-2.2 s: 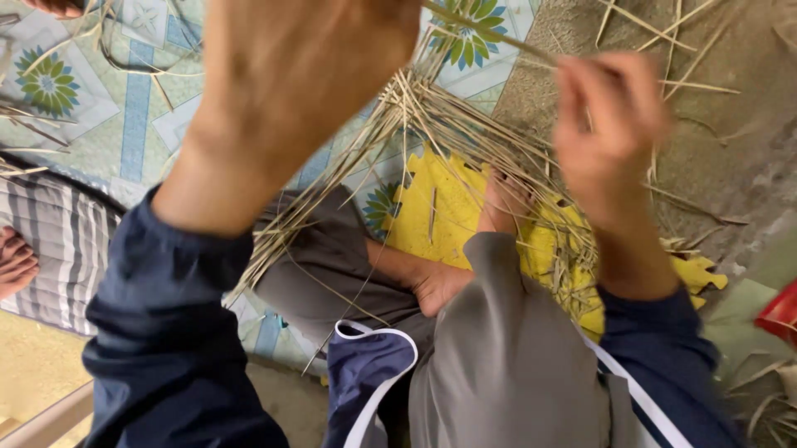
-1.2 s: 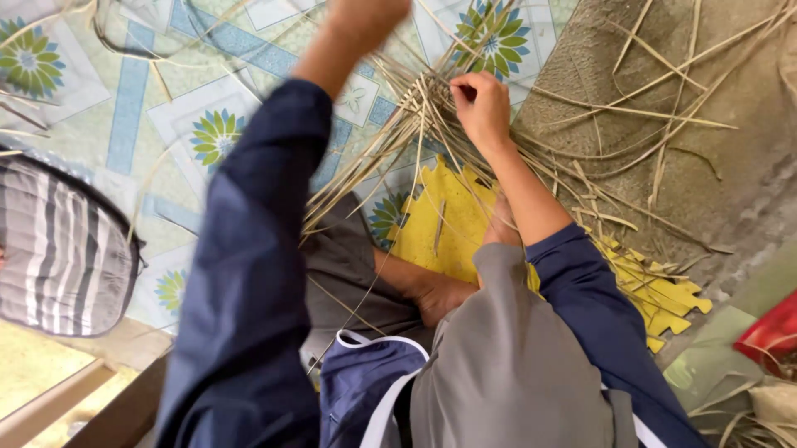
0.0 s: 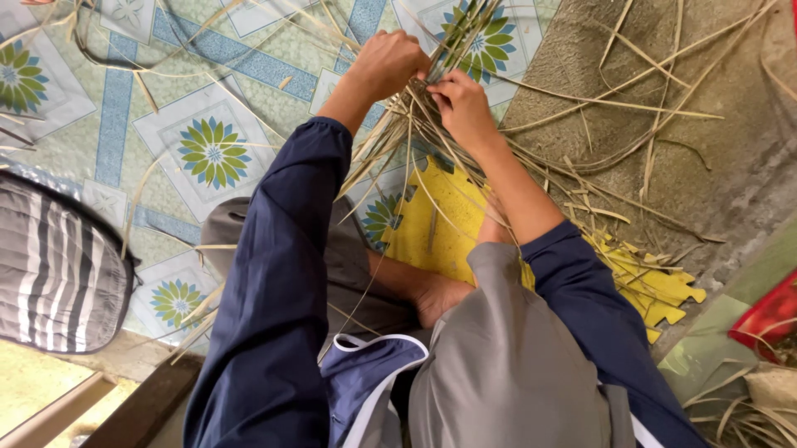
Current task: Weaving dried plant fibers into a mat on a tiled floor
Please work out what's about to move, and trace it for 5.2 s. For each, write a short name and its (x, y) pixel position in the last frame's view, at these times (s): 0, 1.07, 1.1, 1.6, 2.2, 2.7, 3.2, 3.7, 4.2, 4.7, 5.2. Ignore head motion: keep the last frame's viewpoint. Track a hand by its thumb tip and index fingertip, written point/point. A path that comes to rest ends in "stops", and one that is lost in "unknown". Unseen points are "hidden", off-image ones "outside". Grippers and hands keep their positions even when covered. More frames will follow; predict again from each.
partly woven mat of dried plant fibers: (418, 95) (417, 98) (417, 97) (435, 111) (414, 103) (418, 99) (416, 103) stops
left hand: (418, 66)/(420, 76) (414, 61)/(430, 62) (415, 60)/(431, 62) unknown
right hand: (437, 97)/(427, 91) (444, 104)/(431, 90) (443, 103)/(431, 90) (438, 103)/(432, 98) (438, 103)/(429, 91) (441, 102)/(432, 94) (435, 103)/(433, 93) (439, 94)/(438, 91) (443, 86)/(455, 88) (445, 86)/(446, 77) (435, 102)/(435, 96)

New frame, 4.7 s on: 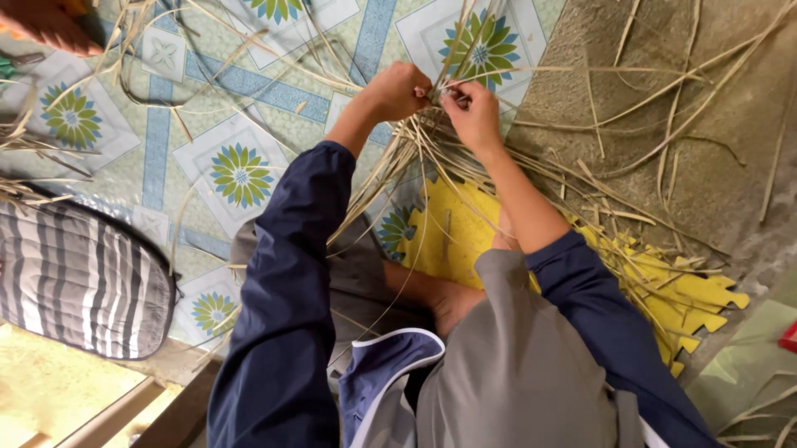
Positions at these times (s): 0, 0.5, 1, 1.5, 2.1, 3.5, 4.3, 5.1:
right hand: (444, 100)/(444, 91) (435, 116)/(434, 110) (437, 126)/(433, 115) (428, 128)/(434, 113) (440, 110)/(442, 99) (436, 126)/(431, 113) (439, 111)/(434, 100) (434, 119)/(435, 115)

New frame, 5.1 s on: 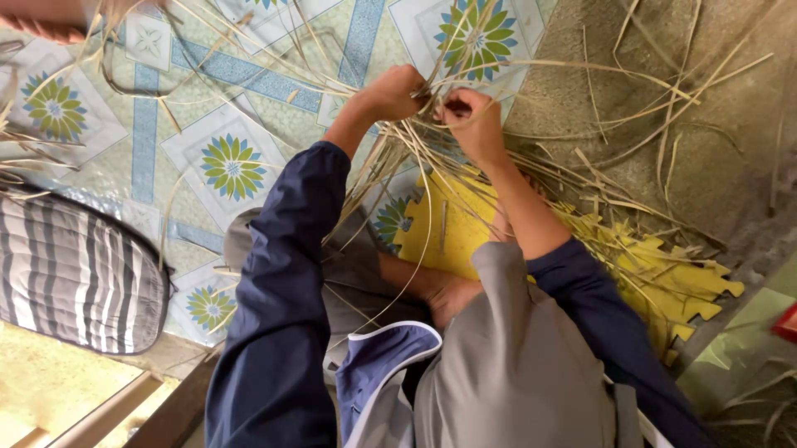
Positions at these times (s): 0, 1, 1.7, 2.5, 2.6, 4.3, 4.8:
left hand: (421, 104)/(420, 107) (421, 102)/(422, 107) (428, 102)/(423, 109) (426, 103)/(422, 109) (427, 103)/(423, 112) (427, 103)/(424, 104) (427, 90)/(427, 40)
right hand: (438, 113)/(439, 108) (425, 101)/(431, 91) (448, 43)/(443, 33) (455, 39)/(446, 44) (453, 38)/(444, 44) outside (432, 101)/(424, 94)

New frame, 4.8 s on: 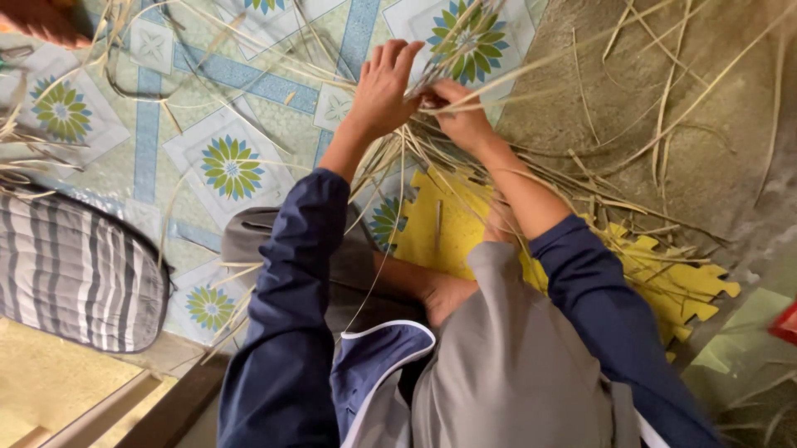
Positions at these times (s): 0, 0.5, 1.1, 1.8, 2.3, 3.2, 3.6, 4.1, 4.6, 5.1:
left hand: (421, 91)/(419, 41) (458, 131)/(461, 114) (207, 137)/(248, 145) (400, 92)/(403, 95) (402, 94)/(410, 89) (404, 96)/(412, 90) (410, 100)/(414, 93) (409, 100)/(412, 95) (397, 103)/(408, 87) (399, 101)/(407, 96)
right hand: (426, 102)/(418, 95) (438, 92)/(430, 92) (413, 104)/(409, 103) (417, 109)/(419, 100) (413, 120)/(416, 99) (418, 98)/(422, 91) (411, 111)/(407, 106) (406, 114)/(408, 109) (403, 114)/(408, 102) (412, 105)/(408, 102)

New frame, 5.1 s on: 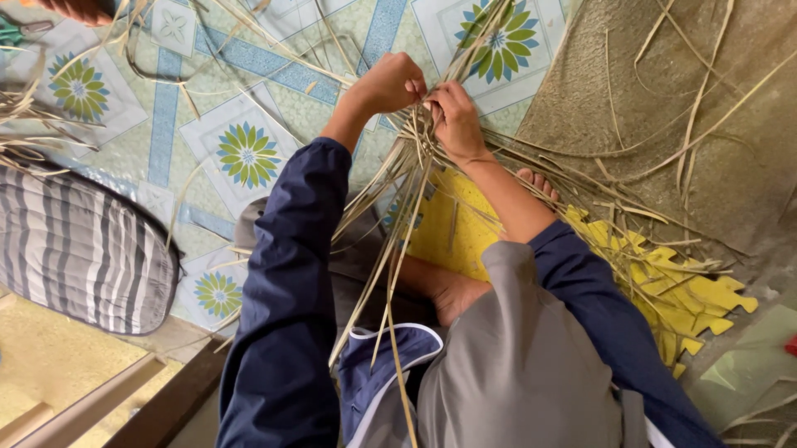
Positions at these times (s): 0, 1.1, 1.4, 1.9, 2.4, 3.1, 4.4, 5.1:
left hand: (417, 99)/(425, 94) (426, 141)/(433, 124) (374, 205)/(402, 197) (156, 344)/(189, 318) (398, 128)/(395, 107) (409, 83)/(426, 81) (431, 90)/(439, 92) (402, 67)/(396, 76)
right hand: (431, 105)/(427, 100) (427, 101)/(428, 101) (429, 97)/(427, 100) (431, 94)/(428, 99) (429, 63)/(430, 77) outside (431, 126)/(431, 123) (421, 221)/(407, 227)

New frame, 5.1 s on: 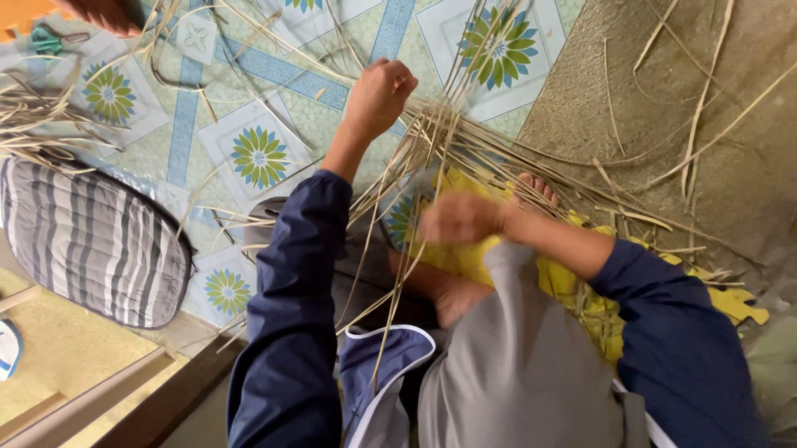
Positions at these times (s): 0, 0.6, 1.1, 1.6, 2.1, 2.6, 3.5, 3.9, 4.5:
partly woven mat of dried plant fibers: (431, 124) (414, 131) (428, 132) (424, 124) (416, 129) (435, 109) (434, 97) (442, 96) (445, 93)
left hand: (413, 79)/(407, 88) (431, 172)/(422, 152) (436, 185)/(432, 178) (414, 250)/(413, 236) (399, 346)/(388, 309) (424, 152)/(403, 123) (423, 124)/(410, 104) (433, 123)/(408, 95) (454, 102)/(418, 76)
right hand: (429, 226)/(415, 231) (421, 133)/(404, 132) (415, 147)/(412, 141) (418, 137)/(414, 131) (457, 78)/(458, 70) (475, 112)/(466, 106) (454, 87)/(423, 68) (450, 133)/(468, 71) (455, 133)/(465, 76)

